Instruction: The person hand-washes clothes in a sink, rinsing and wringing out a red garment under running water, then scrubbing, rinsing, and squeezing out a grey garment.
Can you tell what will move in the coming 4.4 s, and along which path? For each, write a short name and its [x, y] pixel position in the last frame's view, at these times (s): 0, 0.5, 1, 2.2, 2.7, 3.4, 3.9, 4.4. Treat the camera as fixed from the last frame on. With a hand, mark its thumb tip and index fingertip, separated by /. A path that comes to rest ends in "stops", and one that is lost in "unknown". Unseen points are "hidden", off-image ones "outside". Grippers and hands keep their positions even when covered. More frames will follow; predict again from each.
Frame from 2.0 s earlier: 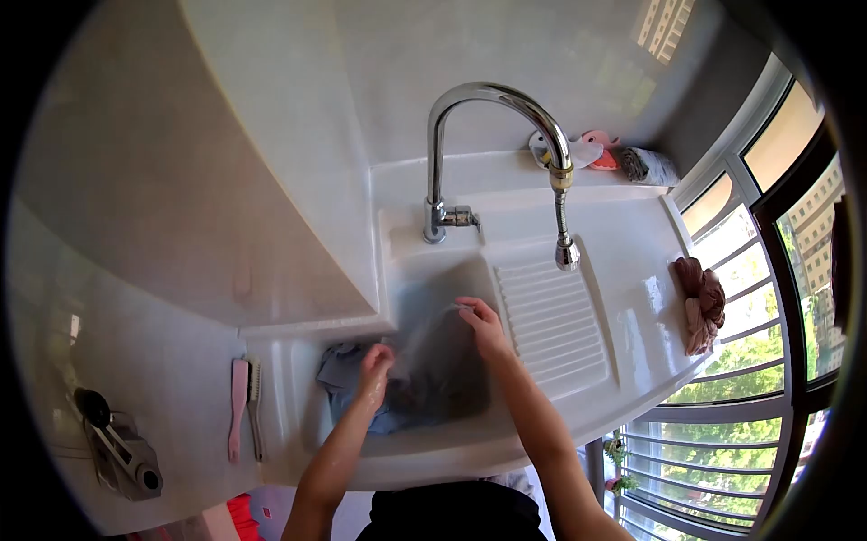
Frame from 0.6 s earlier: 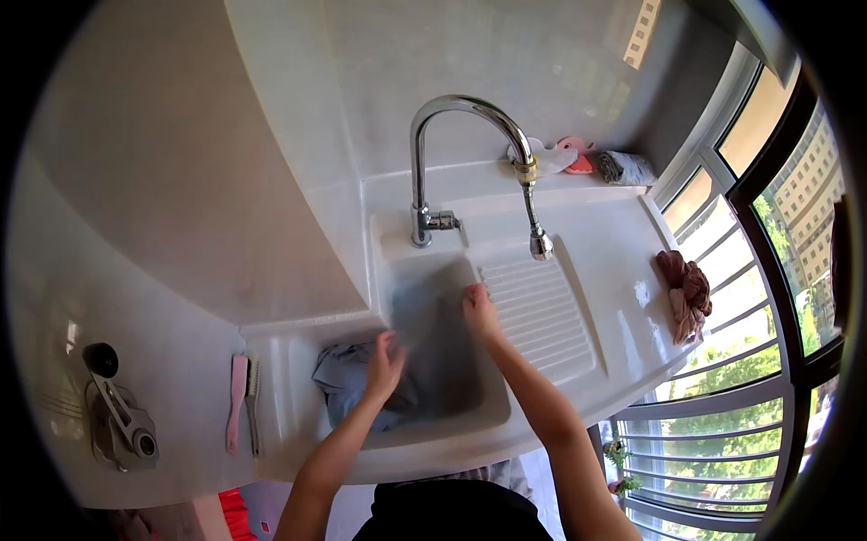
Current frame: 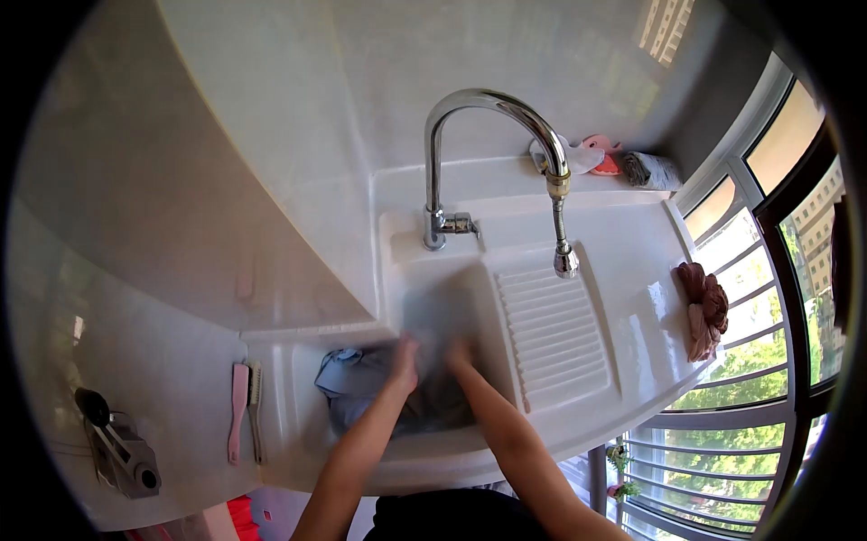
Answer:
grey garment: [436, 385] [439, 384] [442, 392] [431, 393] [440, 395] [441, 394] [444, 389] [443, 370]
left hand: [413, 337]/[417, 329] [435, 334]/[450, 338] [430, 343]/[426, 337] [406, 392]/[392, 387] [430, 332]/[444, 329] [433, 353]/[425, 348] [424, 328]/[441, 331] [418, 328]/[420, 313]
right hand: [440, 346]/[445, 334] [426, 328]/[442, 324] [444, 346]/[448, 330] [436, 358]/[442, 347] [413, 363]/[426, 351] [450, 345]/[454, 330] [434, 347]/[437, 333] [467, 336]/[475, 335]

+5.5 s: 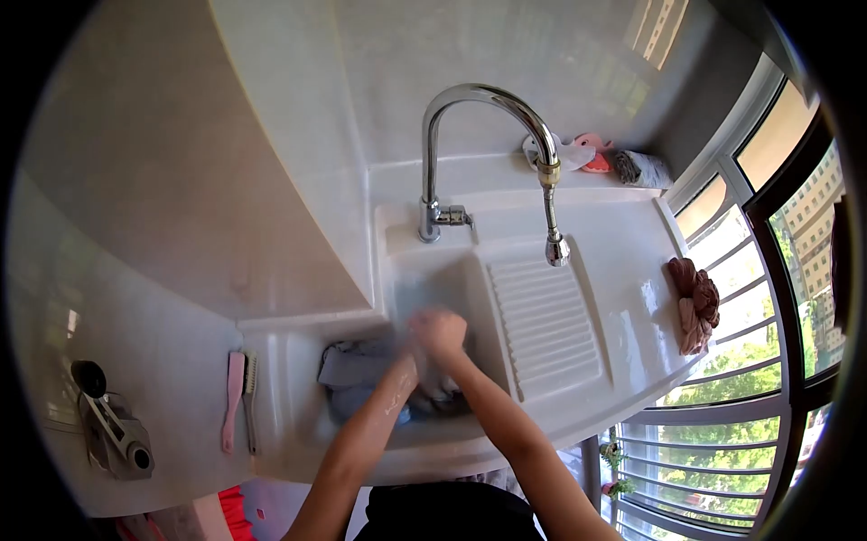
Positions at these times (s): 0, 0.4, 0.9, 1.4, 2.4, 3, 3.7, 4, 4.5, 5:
grey garment: [433, 376] [440, 374] [433, 381] [439, 380] [446, 377] [440, 351] [431, 367] [438, 363] [441, 378] [434, 368]
left hand: [428, 317]/[447, 324] [430, 356]/[410, 335] [425, 331]/[432, 328] [426, 345]/[425, 335] [433, 371]/[425, 342] [437, 342]/[422, 308] [415, 312]/[433, 319] [432, 315]/[450, 323] [424, 353]/[427, 339] [426, 323]/[440, 325]
right hand: [416, 313]/[424, 319] [434, 332]/[425, 307] [429, 345]/[434, 330] [465, 343]/[475, 341] [447, 342]/[439, 336] [450, 324]/[459, 294] [434, 339]/[429, 328] [419, 319]/[425, 316] [439, 335]/[439, 316] [410, 330]/[424, 331]

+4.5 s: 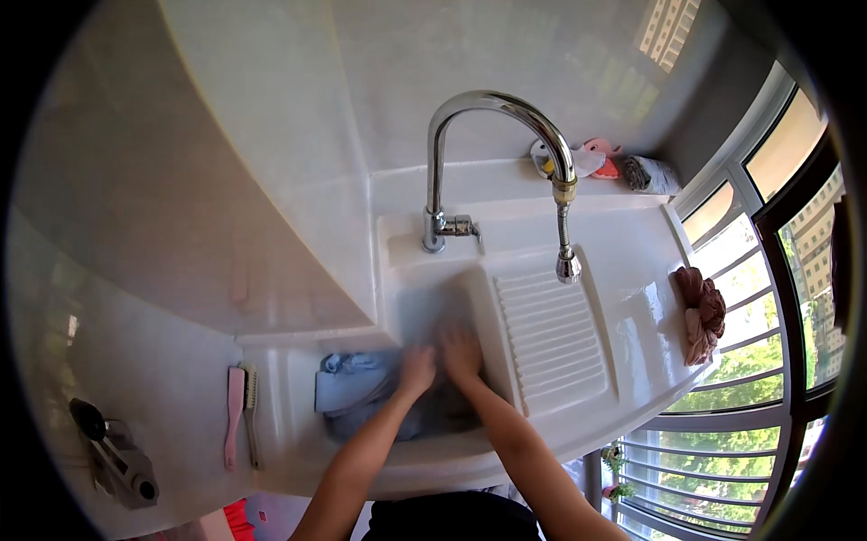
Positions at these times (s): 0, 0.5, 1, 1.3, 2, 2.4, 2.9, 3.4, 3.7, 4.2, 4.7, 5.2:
grey garment: [444, 390] [439, 384] [444, 389] [444, 396] [510, 312] [461, 353] [454, 356] [443, 367] [422, 391] [471, 387] [493, 379] [490, 392]
left hand: [427, 364]/[430, 351] [430, 336]/[444, 338] [427, 366]/[419, 343] [434, 354]/[432, 339] [474, 356]/[463, 331] [443, 322]/[445, 297] [414, 357]/[427, 339] [426, 337]/[426, 330] [439, 367]/[438, 366] [420, 407]/[420, 349] [449, 420]/[458, 382] [484, 447]/[500, 420]
right hand: [443, 346]/[443, 327] [415, 348]/[429, 348] [436, 346]/[432, 323] [430, 361]/[431, 337] [557, 303]/[537, 295] [493, 374]/[490, 359] [499, 310]/[463, 312] [453, 394]/[450, 373] [420, 426]/[416, 395] [523, 356]/[490, 353] [544, 339]/[510, 333] [527, 341]/[492, 338]

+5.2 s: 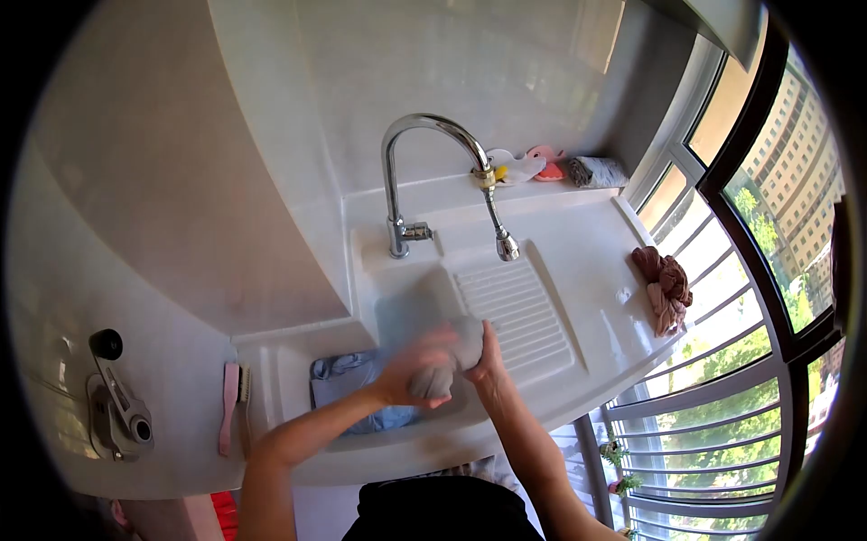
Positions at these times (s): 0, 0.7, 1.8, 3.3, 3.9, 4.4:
grey garment: [450, 357] [427, 341] [514, 298] [531, 296] [568, 272] [548, 286]
left hand: [446, 400]/[453, 366] [398, 308]/[408, 317] [438, 239]/[426, 222] [438, 267]/[420, 256] [485, 288]/[479, 269] [491, 305]/[467, 294]
right hand: [482, 318]/[452, 318] [421, 357]/[424, 333] [554, 298]/[544, 302] [541, 271]/[545, 264] [623, 229]/[613, 234] [543, 269]/[541, 261]

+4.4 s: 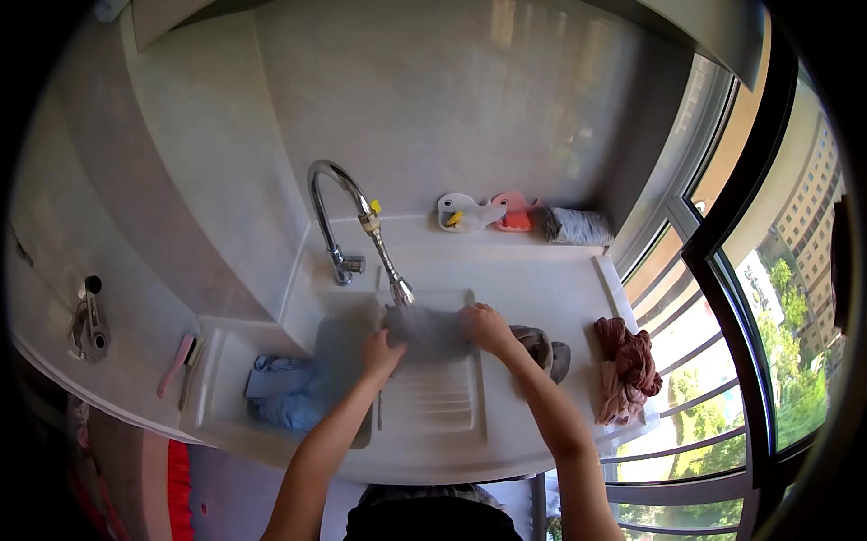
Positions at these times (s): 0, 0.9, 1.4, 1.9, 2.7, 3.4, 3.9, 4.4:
grey garment: [467, 341] [461, 362] [467, 364] [465, 365] [448, 364] [458, 355] [465, 359] [462, 373]
left hand: [404, 346]/[386, 330] [410, 366]/[410, 351] [412, 322]/[427, 316] [418, 313]/[438, 318] [395, 330]/[400, 313] [394, 325]/[391, 304] [434, 384]/[434, 363] [416, 380]/[404, 359]
right hand: [460, 323]/[462, 314] [429, 325]/[428, 315] [399, 326]/[409, 318] [411, 307]/[426, 311] [454, 345]/[452, 327] [569, 362]/[557, 347] [439, 327]/[442, 306] [446, 314]/[451, 307]

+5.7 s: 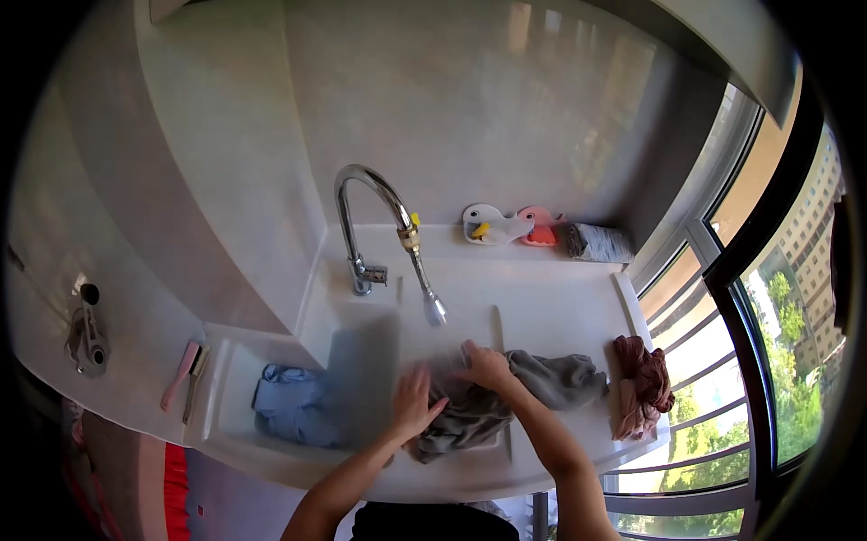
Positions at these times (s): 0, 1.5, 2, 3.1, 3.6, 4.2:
grey garment: [493, 400] [489, 377] [506, 381] [503, 361] [510, 377] [517, 362]
left hand: [444, 394]/[425, 365] [429, 379]/[421, 368] [452, 401]/[431, 373] [432, 348]/[418, 333] [446, 377]/[437, 367] [449, 380]/[450, 368]
right hand: [453, 370]/[466, 350] [524, 325]/[529, 326] [439, 362]/[447, 339] [508, 317]/[520, 303] [464, 375]/[470, 344] [532, 324]/[526, 320]

